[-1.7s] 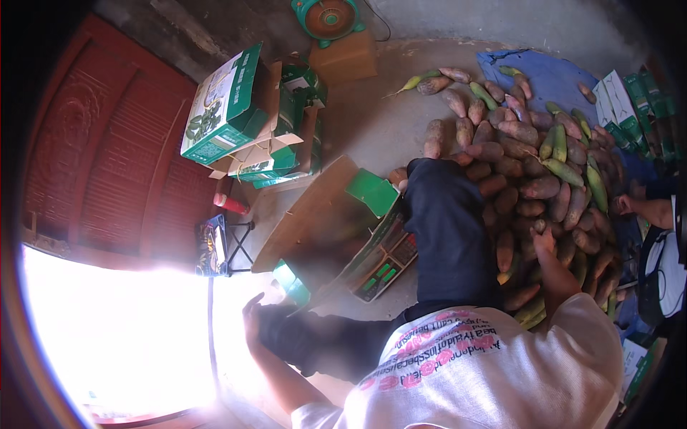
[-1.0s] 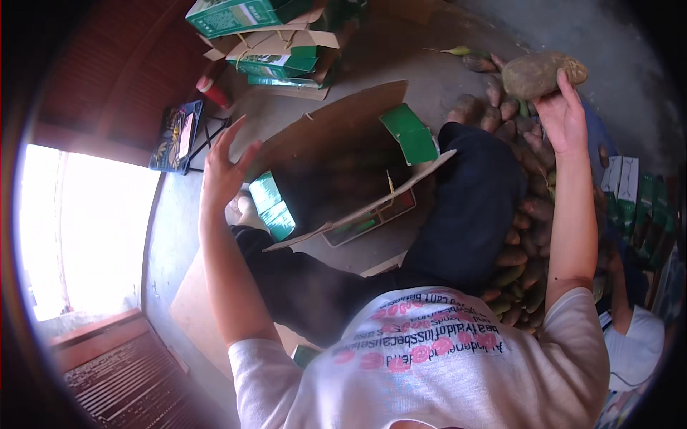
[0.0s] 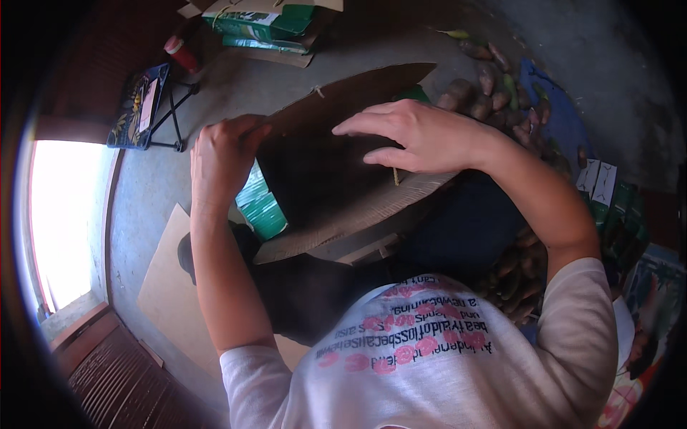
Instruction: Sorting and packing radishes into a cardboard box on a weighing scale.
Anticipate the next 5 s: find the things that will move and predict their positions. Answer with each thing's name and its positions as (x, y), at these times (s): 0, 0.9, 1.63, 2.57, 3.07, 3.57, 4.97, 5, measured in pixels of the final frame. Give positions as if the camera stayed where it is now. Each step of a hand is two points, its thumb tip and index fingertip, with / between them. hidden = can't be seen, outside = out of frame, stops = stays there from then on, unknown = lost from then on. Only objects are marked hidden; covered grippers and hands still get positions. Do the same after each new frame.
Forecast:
brown radish: hidden hidden hidden hidden (503, 234) (515, 105) hidden hidden
left hand: (265, 128)/(260, 121) (196, 197)/(197, 184) (194, 207)/(194, 198) (191, 210)/(192, 203) (188, 183)/(184, 168) (259, 125)/(252, 111) (179, 150)/(179, 138) (203, 135)/(203, 124)
right hand: (380, 154)/(349, 125) (440, 256)/(438, 250) (446, 247)/(444, 241) (459, 231)/(464, 236) (516, 216)/(503, 210) (533, 158)/(492, 79) (475, 221)/(480, 212) (478, 234)/(483, 224)

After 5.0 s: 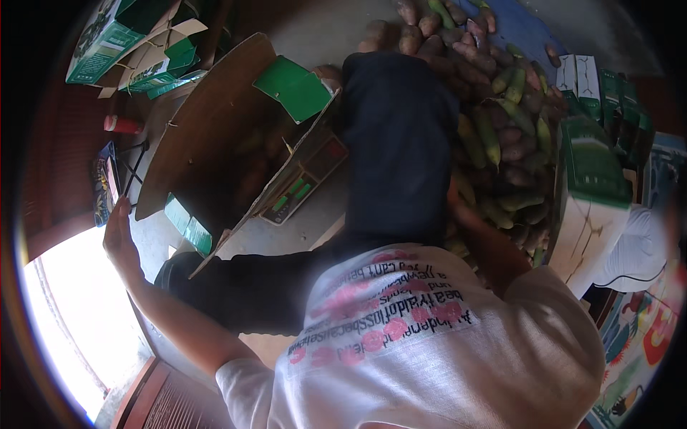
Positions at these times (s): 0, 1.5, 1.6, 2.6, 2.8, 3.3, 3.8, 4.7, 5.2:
green and white cardboard box: (238, 156) (238, 156) (238, 156) (226, 179) (223, 183) stops
dark green radish: hidden (478, 128) (482, 125) (210, 179) hidden hidden hidden hidden hidden
green radish with pale tip: hidden hidden hidden hidden hidden hidden hidden (446, 135) (464, 107)
left hand: (120, 220)/(121, 209) (132, 255)/(128, 247) (128, 250)/(125, 242) (142, 209)/(137, 204) (146, 215)/(142, 210) (118, 221)/(115, 204) (104, 247)/(108, 232) (110, 266)/(117, 254) (104, 259)/(109, 243)
right hand: (436, 170)/(438, 157) (470, 131)/(485, 122) (474, 126)/(486, 120) (227, 180)/(213, 160) (202, 186)/(186, 175) (468, 33)/(468, 20) (419, 189)/(417, 175) (442, 149)/(458, 129) (456, 116)/(466, 95)

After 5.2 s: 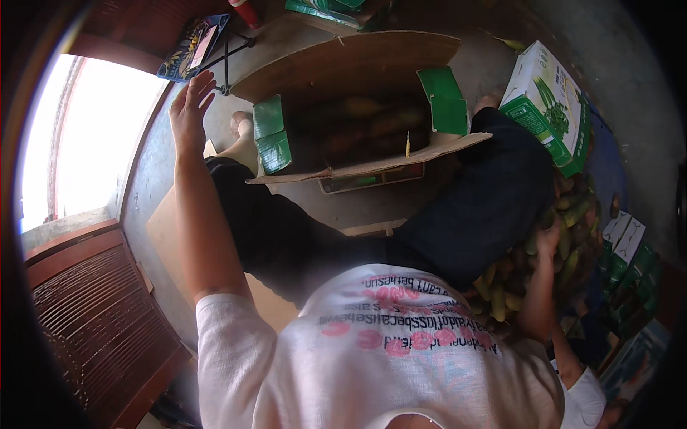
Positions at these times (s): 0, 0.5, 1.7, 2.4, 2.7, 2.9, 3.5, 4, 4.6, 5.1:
green and white cardboard box: (357, 110) (357, 110) (357, 110) (354, 105) (359, 103) (359, 104) (218, 78) (169, 269) (238, 362) (254, 300)
green radish with pale tip: (546, 218) (410, 91) (357, 119) (357, 119) (357, 119) (339, 119) (186, 113) hidden hidden hidden
left hand: (191, 79)/(206, 73) (213, 68)/(227, 63) (208, 77)/(220, 72) (247, 47)/(244, 23) (286, 72)/(284, 59) (285, 69)/(279, 63) (142, 118)/(138, 117) (138, 284)/(136, 285) (212, 369)/(212, 368) (156, 302)/(148, 287)
right hand: (536, 220)/(553, 210) (460, 117)/(449, 67) (576, 124)/(567, 149) (448, 167)/(437, 140) (456, 153)/(445, 145) (449, 137)/(438, 133) (237, 45)/(228, 48) (193, 251)/(195, 252) (191, 331)/(181, 330) (583, 66)/(590, 47)

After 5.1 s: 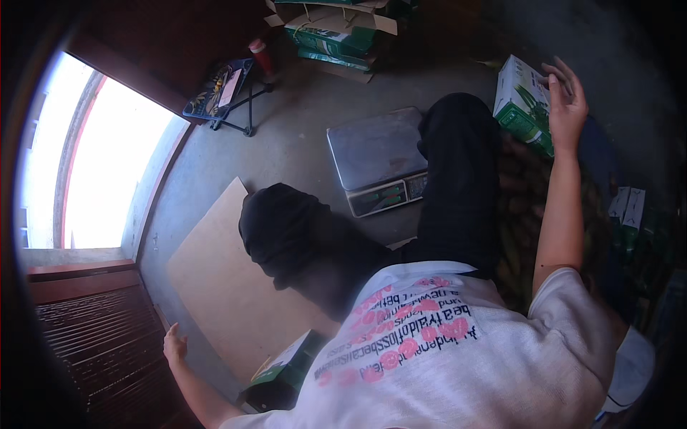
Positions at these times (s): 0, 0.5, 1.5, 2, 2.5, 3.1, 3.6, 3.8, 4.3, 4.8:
green and white cardboard box: (524, 105) (524, 105) (532, 117) (558, 98) (473, 67) (391, 122) (400, 130) (395, 135) (385, 142) (380, 139)
left hand: (184, 338)/(175, 322) (263, 117)/(263, 109) (324, 75)/(322, 66) (327, 77)/(327, 65) (379, 106)/(367, 56) (334, 157)/(341, 152) (346, 168)/(354, 155) (346, 169)/(353, 156) (341, 167)/(343, 160) (346, 158)/(341, 143)
right hand: (552, 74)/(555, 58) (563, 171)/(568, 172) (573, 146)/(568, 147) (585, 74)/(585, 70) (557, 44)/(544, 34) (477, 135)/(467, 130) (485, 141)/(477, 136) (482, 142)/(474, 130) (542, 184)/(546, 172) (497, 266)/(511, 259)

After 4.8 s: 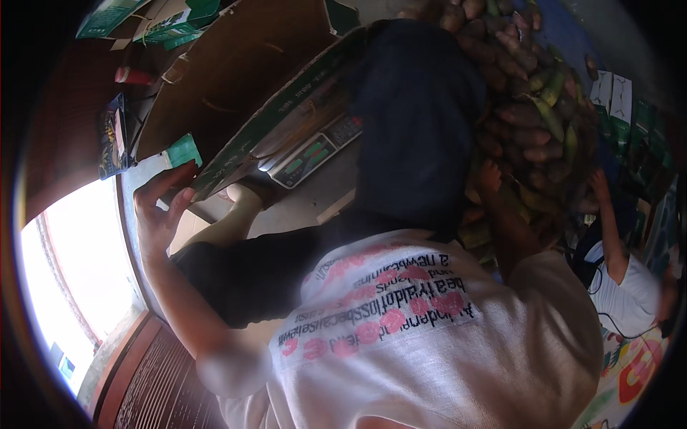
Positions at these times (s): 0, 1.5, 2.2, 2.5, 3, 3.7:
green and white cardboard box: (255, 102) (301, 73) (298, 89) (275, 84) (264, 89) (264, 89)
left hand: (193, 185)/(188, 163) (171, 114)/(175, 109) (176, 116)/(177, 110) (155, 107)/(152, 95) (117, 130)/(119, 120) (127, 165)/(130, 151)
right hand: (472, 172)/(487, 161) (282, 107)/(272, 85) (290, 119)/(275, 116) (189, 55)/(172, 49) (433, 131)/(437, 116) (446, 183)/(452, 170)

